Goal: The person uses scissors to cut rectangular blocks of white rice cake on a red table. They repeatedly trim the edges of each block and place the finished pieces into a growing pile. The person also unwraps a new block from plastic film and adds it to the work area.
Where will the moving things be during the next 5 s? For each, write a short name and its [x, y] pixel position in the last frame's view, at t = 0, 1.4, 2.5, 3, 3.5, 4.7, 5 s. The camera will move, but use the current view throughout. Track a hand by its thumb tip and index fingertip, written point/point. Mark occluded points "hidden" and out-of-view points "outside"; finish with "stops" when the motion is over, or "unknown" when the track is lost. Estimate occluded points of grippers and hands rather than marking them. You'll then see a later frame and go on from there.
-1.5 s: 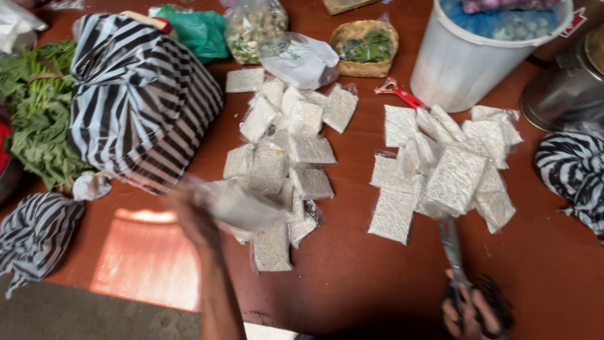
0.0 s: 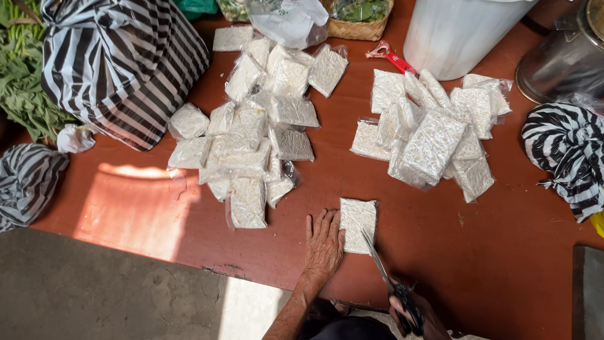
black-handled scissors: [391, 283] [374, 253] [389, 262] [389, 247] [432, 246] [414, 308] [408, 289]
plastic-wrapped white block: [358, 226] [372, 248] [378, 245] [363, 240] [207, 100] [219, 77] [219, 77]
plastic-wrapped white block: [433, 144] [433, 144] [433, 144] [433, 144] [433, 144] [366, 225] [365, 224]
left hand: [341, 231]/[336, 212] [357, 264]/[361, 240] [361, 230]/[359, 216] [346, 213]/[350, 212] [354, 152]/[356, 130] [351, 243]/[346, 220] [353, 230]/[342, 209]
right hand: [392, 297]/[391, 284] [381, 260]/[380, 276] [395, 266]/[383, 280] [398, 258]/[378, 247] [435, 252]/[427, 233] [417, 311]/[407, 297] [412, 298]/[403, 290]

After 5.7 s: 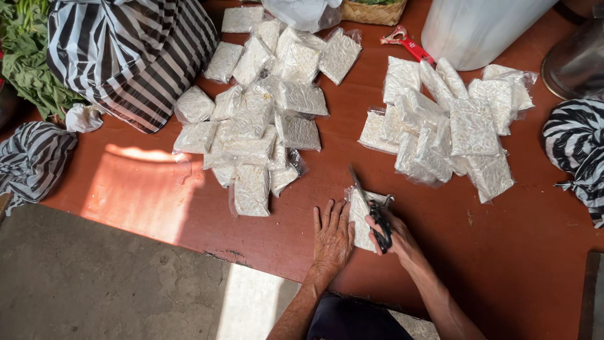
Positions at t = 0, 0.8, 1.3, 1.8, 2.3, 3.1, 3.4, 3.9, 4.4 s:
black-handled scissors: [373, 211] [392, 268] [372, 221] [428, 266] [442, 265] [394, 295] [400, 291] [406, 293] [398, 282]
plastic-wrapped white block: [368, 221] [367, 231] [360, 240] [258, 112] [226, 46] stops
plastic-wrapped white block: [411, 156] [411, 156] [411, 156] [411, 156] [419, 157] [356, 227] stops
left hand: [352, 223]/[346, 203] [353, 222]/[345, 199] [353, 222]/[350, 207] [267, 123]/[266, 117] [409, 158]/[405, 154] [341, 216]/[341, 203] [341, 226]/[337, 209] [349, 229]/[339, 207] [347, 229]/[337, 208]
right hand: [375, 222]/[375, 210] [396, 273]/[392, 285] [381, 225]/[362, 223] [435, 276]/[422, 257] [447, 279]/[435, 258] [404, 314]/[394, 293] [406, 312]/[399, 289] [405, 300]/[401, 281] [395, 286]/[390, 271]

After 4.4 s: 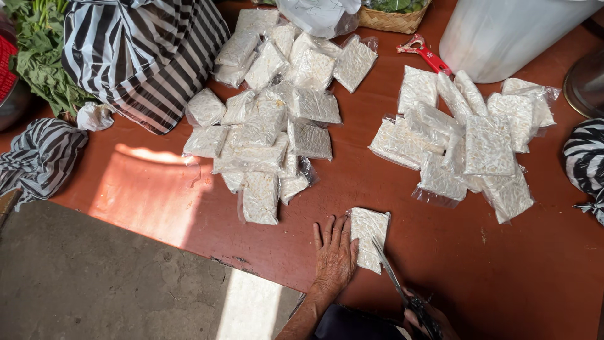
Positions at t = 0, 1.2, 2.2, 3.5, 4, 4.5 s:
black-handled scissors: [406, 297] [397, 294] [456, 295] [428, 296] [413, 313] [401, 286]
plastic-wrapped white block: [368, 239] [373, 248] [303, 172] [229, 92] stops
plastic-wrapped white block: [395, 143] [395, 143] [395, 143] [365, 226] [379, 235] [381, 234]
left hand: [357, 241]/[347, 218] [358, 238]/[344, 213] [291, 163]/[290, 160] [358, 205]/[366, 197] [365, 233]/[354, 212] [364, 234]/[358, 214]
right hand: [403, 302]/[398, 284] [401, 297]/[392, 301] [464, 297]/[446, 278] [431, 306]/[420, 290] [421, 328]/[410, 309] [401, 306]/[401, 284]

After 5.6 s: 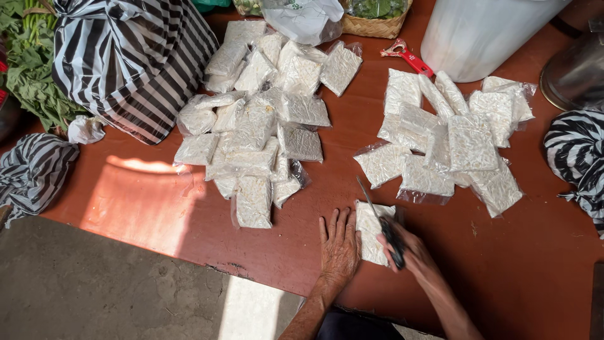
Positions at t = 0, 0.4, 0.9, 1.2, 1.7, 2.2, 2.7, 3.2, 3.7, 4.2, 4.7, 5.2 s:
black-handled scissors: [382, 224] [406, 302] [390, 265] [381, 233] [442, 278] [411, 270] [404, 303] [393, 286] [393, 274] [397, 275] [383, 239] [388, 248]
plastic-wrapped white block: [375, 232] [372, 243] [377, 244] [370, 249] [270, 113] [193, 163] stops
plastic-wrapped white block: [382, 163] [382, 163] [382, 163] [382, 163] [382, 163] [384, 172] [369, 226] [370, 227] [365, 226] [372, 241] [375, 237] [375, 236]
left hand: [358, 234]/[352, 212] [358, 241]/[350, 212] [360, 234]/[351, 214] [357, 232]/[356, 217] [267, 123]/[257, 108] [373, 188]/[371, 164] [354, 227]/[345, 207] [357, 223]/[351, 206] [353, 226]/[346, 203] [364, 230]/[361, 206] [363, 235]/[357, 211] [358, 213]/[357, 208]
right hand: [384, 239]/[385, 222] [403, 294]/[398, 287] [388, 270]/[384, 280] [390, 240]/[384, 258] [433, 279]/[421, 288] [405, 274]/[398, 284] [405, 294]/[401, 305] [401, 286]/[398, 295] [397, 276]/[393, 284] [400, 286]/[392, 276] [395, 241]/[372, 236] [398, 256]/[377, 248]

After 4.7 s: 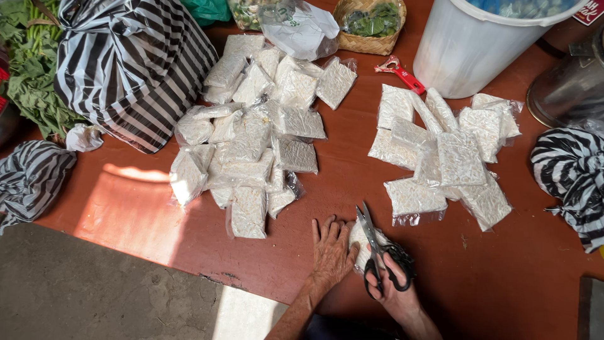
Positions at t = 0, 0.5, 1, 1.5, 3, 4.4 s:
black-handled scissors: [377, 250] [381, 259] [434, 281] [433, 250] [390, 292] [396, 197]
plastic-wrapped white block: [368, 247] [368, 247] [261, 166] [222, 137] stops
plastic-wrapped white block: [415, 197] [415, 197] [415, 197] [412, 196] [367, 235] [363, 239]
left hand: [357, 245]/[351, 221] [352, 224]/[351, 219] [246, 153]/[241, 138] [388, 196]/[394, 174] [351, 239]/[346, 219] [352, 252]/[349, 230]
right hand: [388, 252]/[365, 247] [391, 267]/[371, 258] [444, 292]/[428, 280] [434, 257]/[427, 248] [394, 312]/[392, 303] [402, 205]/[401, 222]

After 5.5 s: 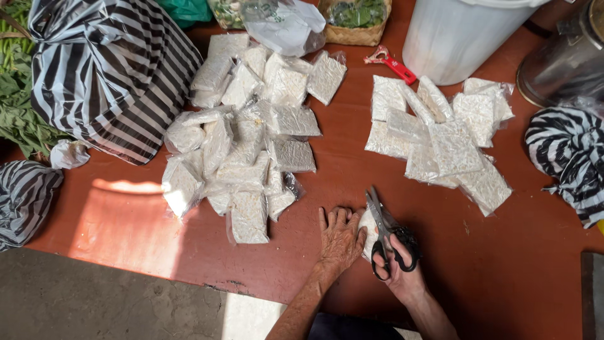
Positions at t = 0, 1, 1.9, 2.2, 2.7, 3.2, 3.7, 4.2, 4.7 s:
black-handled scissors: [384, 233] [422, 242] [425, 252] [421, 269] [394, 298] [400, 303] [394, 284] [372, 231] [396, 289]
plastic-wrapped white block: [372, 236] [233, 124] [230, 115] stops
plastic-wrapped white block: [388, 97] [388, 97] [365, 115] [366, 226] [360, 232] [361, 231] [360, 227] [364, 228] [363, 234]
left hand: [363, 230]/[360, 211] [291, 115]/[282, 91] [355, 127]/[353, 116] [340, 235]/[358, 224] [346, 233]/[338, 215] [346, 234]/[340, 215] [345, 230]/[338, 212] [347, 229]/[342, 211] [349, 241]/[339, 218]
right hand: [394, 237]/[374, 234] [429, 248]/[415, 237] [427, 256]/[423, 244] [427, 280]/[420, 265] [396, 309]/[390, 295] [402, 318]/[398, 299] [396, 304]/[393, 279] [372, 243]/[369, 231] [402, 297]/[397, 292]

